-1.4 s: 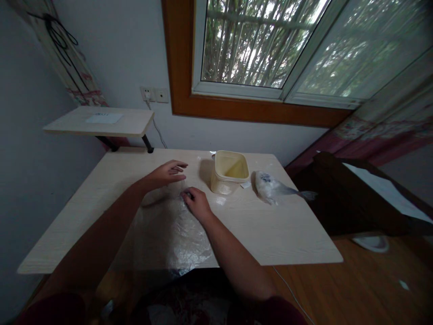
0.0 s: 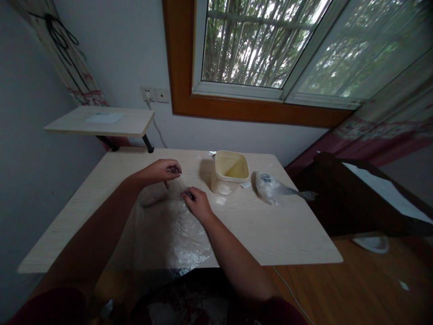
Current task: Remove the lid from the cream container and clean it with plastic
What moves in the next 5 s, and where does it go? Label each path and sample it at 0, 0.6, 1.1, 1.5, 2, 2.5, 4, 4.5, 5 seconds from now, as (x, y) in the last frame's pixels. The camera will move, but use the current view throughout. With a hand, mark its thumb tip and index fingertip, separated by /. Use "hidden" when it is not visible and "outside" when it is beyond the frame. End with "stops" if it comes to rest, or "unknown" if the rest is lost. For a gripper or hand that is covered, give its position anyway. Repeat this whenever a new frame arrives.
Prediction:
clear flat plastic sheet: (170, 227) (170, 227) (172, 223) (173, 218) (169, 217) (126, 211) (124, 213) (125, 213) hidden
red square lid ring: (153, 191) (153, 191) (153, 191) (153, 191) (153, 191) (153, 191) (182, 181) stops
left hand: (181, 176)/(180, 174) (184, 183)/(189, 170) (179, 171)/(181, 164) (161, 177)/(160, 169) (153, 179)/(147, 164) (118, 169)/(110, 155) (104, 182)/(98, 176) (106, 177)/(103, 180) unknown
right hand: (183, 194)/(183, 196) (183, 194)/(183, 196) (187, 190)/(187, 193) (197, 184)/(194, 186) (200, 184)/(198, 182) (181, 196)/(177, 190) (184, 195)/(184, 191) stops

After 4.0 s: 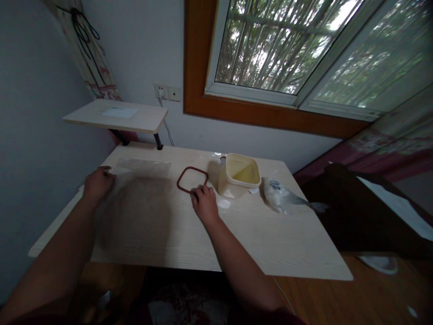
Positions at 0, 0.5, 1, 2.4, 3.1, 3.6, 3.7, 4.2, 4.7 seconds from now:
clear flat plastic sheet: (132, 208) (132, 207) hidden (109, 197) stops
red square lid ring: (193, 181) (192, 181) (192, 180) (185, 186) (175, 182) (178, 173) (179, 174) (184, 176) (184, 176)
twisted plastic bag with white contents: (280, 196) (280, 196) (280, 196) (280, 196) (280, 196) (273, 195) (272, 195) (222, 222) (177, 204)
right hand: (193, 195)/(192, 191) (193, 195)/(192, 191) (193, 195)/(191, 191) (193, 200)/(189, 196) (288, 200)/(285, 194) unknown

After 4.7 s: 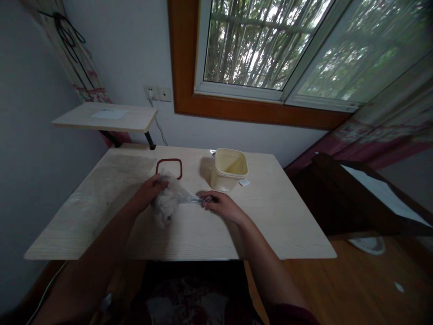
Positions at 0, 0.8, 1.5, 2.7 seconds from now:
twisted plastic bag with white contents: (169, 199) (157, 184) (157, 183) (162, 187)
left hand: (168, 181)/(168, 180) (190, 190)/(193, 184) (186, 189)/(188, 190) (191, 191)/(191, 192)
right hand: (203, 205)/(200, 198) (199, 185)/(197, 183) (197, 195)/(193, 196) (197, 188)/(198, 188)

